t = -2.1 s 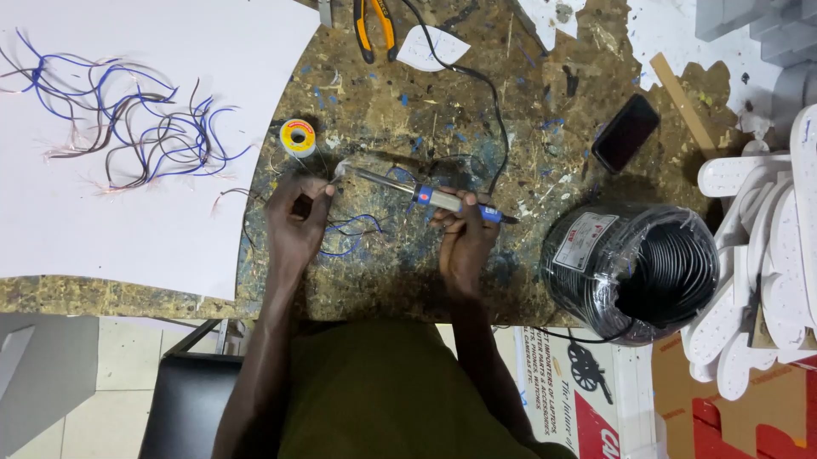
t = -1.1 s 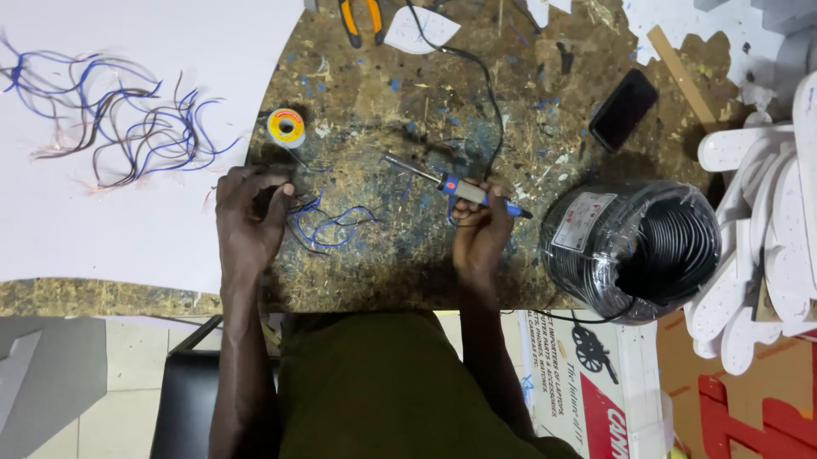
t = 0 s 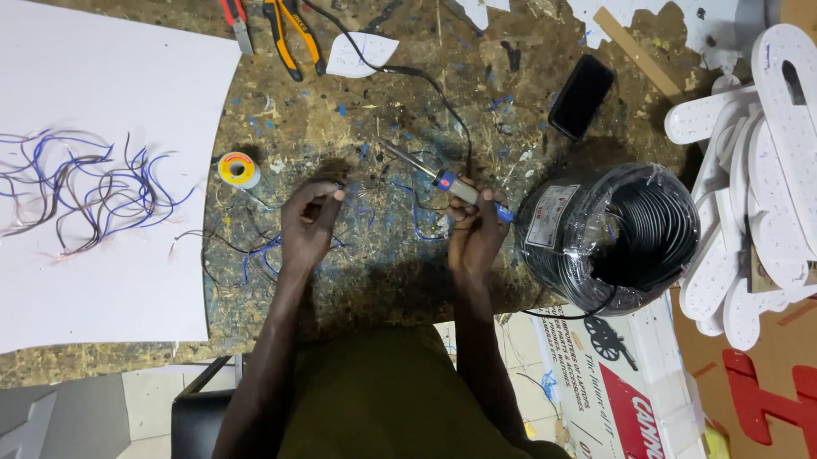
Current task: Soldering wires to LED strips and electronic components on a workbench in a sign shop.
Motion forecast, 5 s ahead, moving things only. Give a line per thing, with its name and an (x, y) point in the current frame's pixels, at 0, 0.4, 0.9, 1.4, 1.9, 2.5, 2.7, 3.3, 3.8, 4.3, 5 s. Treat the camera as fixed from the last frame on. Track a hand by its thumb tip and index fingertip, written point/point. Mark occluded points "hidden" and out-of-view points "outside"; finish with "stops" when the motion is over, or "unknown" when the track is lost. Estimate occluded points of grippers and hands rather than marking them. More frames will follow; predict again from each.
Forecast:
blue and grey soldering iron: (447, 182) (410, 197) (369, 202) (364, 200) (364, 199) (367, 200) (372, 200) (364, 208) (377, 205) (450, 159) (500, 180)
short blue wire: (342, 204) (263, 210) (274, 209) (277, 210) (278, 209) (276, 212) (277, 214) (274, 223) (271, 228) (273, 240) hidden
left hand: (335, 190)/(337, 184) (258, 208)/(256, 209) (265, 201)/(265, 200) (270, 201)/(269, 200) (272, 200)/(271, 198) (269, 202)/(268, 200) (268, 200)/(268, 198) (264, 209)/(265, 209) (262, 220)/(262, 219) (291, 241)/(278, 225) (435, 155)/(436, 150)
right hand: (485, 193)/(481, 195) (454, 197)/(448, 197) (409, 200)/(402, 200) (406, 198)/(399, 198) (405, 197)/(398, 197) (409, 195)/(402, 197) (413, 196)/(406, 198) (406, 202)/(398, 203) (418, 203)/(413, 204) (484, 169)/(487, 169) (536, 205)/(528, 202)

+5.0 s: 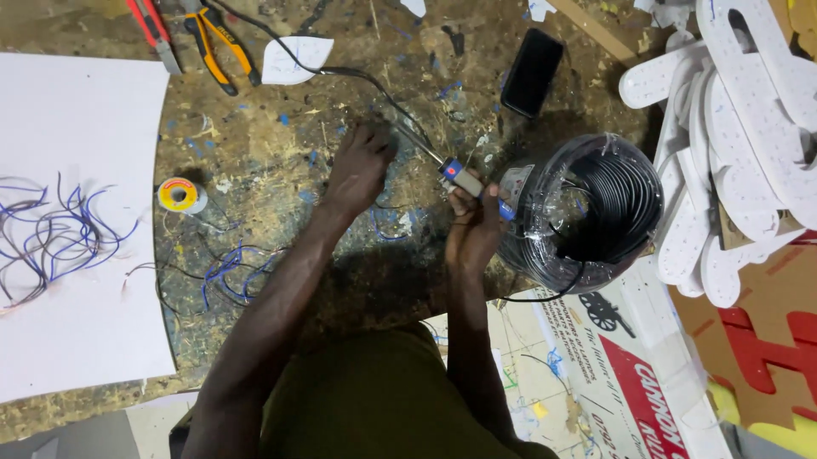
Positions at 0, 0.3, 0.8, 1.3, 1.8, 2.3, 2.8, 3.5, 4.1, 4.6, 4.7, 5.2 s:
blue and grey soldering iron: (452, 170) (431, 169) (328, 212) (316, 219) (316, 218) (318, 218) (320, 216) (332, 212) (437, 160) (443, 171) (442, 171) (399, 174)
short black wire: (382, 138) (318, 151) (222, 233) (222, 234) (226, 232) (227, 233) (227, 233) (237, 250) hidden hidden hidden hidden
short black wire: hidden hidden hidden hidden hidden hidden hidden hidden hidden (367, 163) (368, 166) (265, 212)
left hand: (379, 155)/(380, 150) (317, 154)/(320, 148) (220, 236)/(216, 232) (221, 230)/(217, 229) (225, 232)/(223, 230) (226, 232)/(223, 231) (223, 232)/(222, 230) (236, 255)/(232, 245) (235, 228)/(230, 226) (372, 161)/(361, 169) (360, 158)/(364, 165) (258, 212)/(259, 199)
right hand: (492, 190)/(485, 188) (477, 186)/(471, 186) (368, 201)/(360, 202) (356, 207)/(353, 209) (357, 205)/(354, 207) (358, 205)/(354, 208) (360, 206)/(360, 207) (372, 201)/(367, 205) (474, 164)/(467, 154) (483, 177)/(475, 177) (483, 178)/(474, 178) (444, 171)/(429, 168)

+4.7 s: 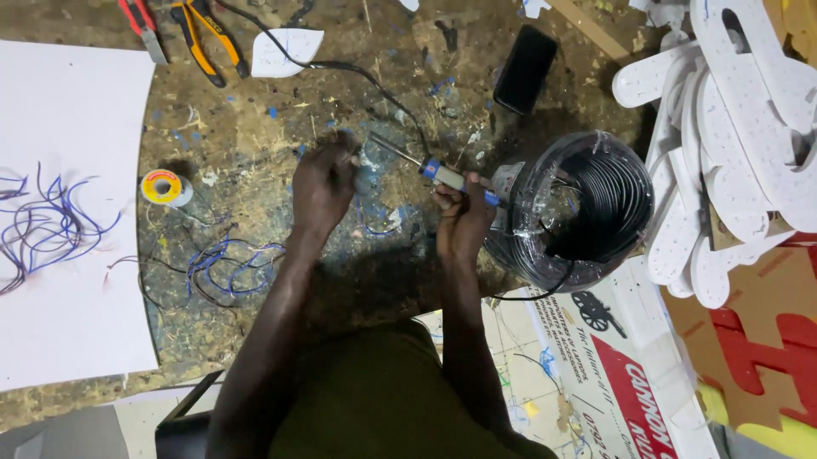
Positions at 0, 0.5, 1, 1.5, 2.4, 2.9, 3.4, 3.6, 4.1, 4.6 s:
blue and grey soldering iron: (431, 168) (388, 169) (322, 209) (307, 211) (308, 211) (307, 212) (307, 211) (306, 211) (307, 210) (324, 203)
short black wire: (356, 161) (247, 204) (198, 229) (211, 223) (212, 224) (212, 224) (215, 224) (215, 223) (214, 224) (199, 235)
left hand: (348, 152)/(353, 160) (240, 203)/(242, 190) (188, 231)/(195, 223) (199, 222)/(205, 216) (198, 219)/(211, 214) (199, 221)/(209, 216) (201, 219)/(211, 213) (201, 219)/(213, 214) (206, 223)/(212, 217) (194, 239)/(197, 231)
right hand: (472, 176)/(463, 176) (433, 168)/(418, 165) (360, 196)/(361, 200) (347, 197)/(348, 200) (347, 198)/(351, 200) (346, 198)/(348, 201) (346, 199)/(350, 202) (346, 199)/(350, 201) (345, 197)/(349, 201) (364, 192)/(361, 198)

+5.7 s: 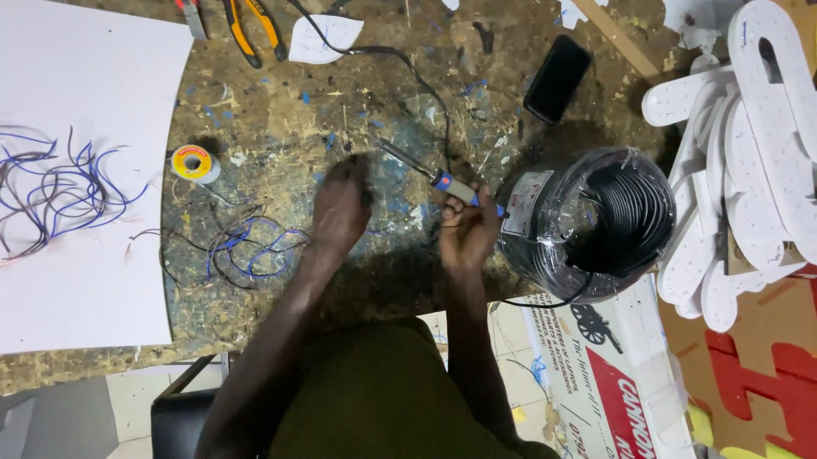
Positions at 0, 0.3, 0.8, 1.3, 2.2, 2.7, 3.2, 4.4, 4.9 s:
blue and grey soldering iron: (443, 182) (438, 179) (357, 198) (337, 205) (332, 204) (333, 204) (346, 199) (417, 167) (468, 139)
white leaf-shaped LED piece: (324, 38) (324, 38) (324, 38) (324, 38) (324, 38) (324, 38) (324, 38) (324, 38) (367, 102)
short blue wire: (363, 179) (315, 177) (232, 202) (228, 203) (228, 204) (227, 204) (212, 207) hidden hidden
left hand: (369, 196)/(366, 163) (300, 183)/(305, 178) (218, 204)/(220, 203) (211, 210)/(217, 208) (211, 210)/(217, 209) (211, 211)/(217, 211) (195, 211)/(202, 210) (323, 118)/(286, 63) (372, 127)/(342, 67)
right hand: (485, 189)/(473, 187) (482, 183)/(468, 181) (399, 190)/(390, 192) (378, 196)/(376, 200) (373, 195)/(370, 200) (375, 197)/(373, 201) (390, 190)/(385, 194) (452, 194)/(445, 183) (504, 166)/(495, 151)

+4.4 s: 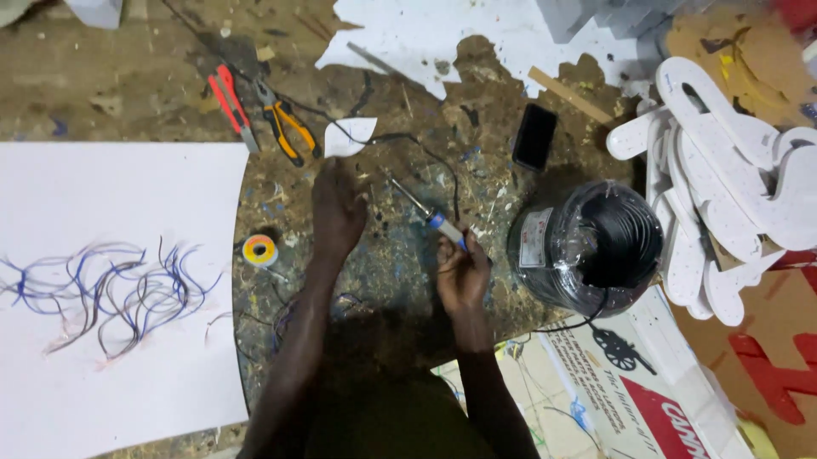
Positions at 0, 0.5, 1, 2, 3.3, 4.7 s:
blue and grey soldering iron: (438, 221) (474, 192) (420, 207) (387, 222) (377, 257) (390, 200)
yellow solder spool: (259, 250) (259, 250) (259, 250) (260, 234) (322, 291) (258, 206)
white leaf-shaped LED piece: (349, 136) (384, 177) (386, 242) (373, 249) stops
left hand: (358, 194)/(327, 157) (391, 196)/(362, 153) (373, 263)/(360, 237) (271, 249)/(253, 222) (316, 306)/(301, 305) (284, 209)/(239, 189)
right hand: (471, 237)/(463, 230) (508, 208)/(497, 198) (460, 209)/(444, 203) (429, 231)/(417, 223) (393, 297)/(394, 295) (373, 242)/(367, 238)

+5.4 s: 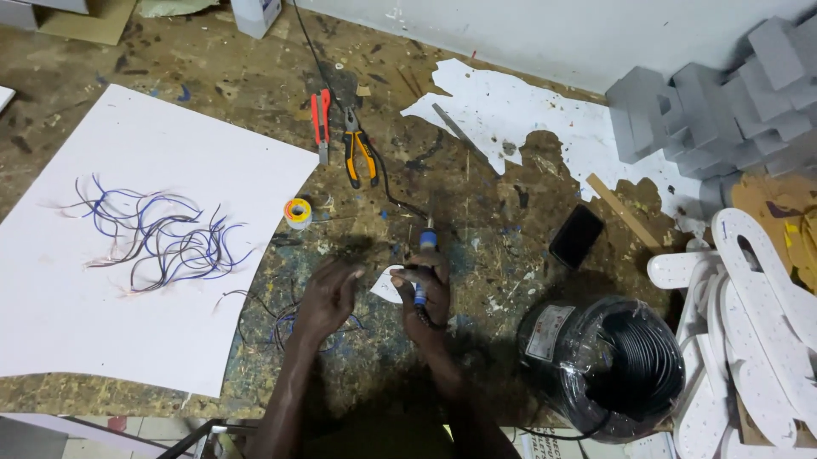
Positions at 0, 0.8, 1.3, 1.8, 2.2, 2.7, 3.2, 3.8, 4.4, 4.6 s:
blue and grey soldering iron: (428, 242) (464, 272) (469, 272) (477, 279) (478, 291) (460, 301) (452, 295) stops
left hand: (355, 268)/(369, 268) (374, 284)/(370, 283) (359, 294)/(361, 295) (395, 279)/(396, 280) (391, 279)/(389, 278) stops
right hand: (397, 273)/(392, 271) (500, 283)/(492, 279) (488, 284)/(490, 276) (483, 298)/(493, 288) (496, 303)/(498, 300) (478, 303)/(482, 305) (471, 300)/(475, 299) stops

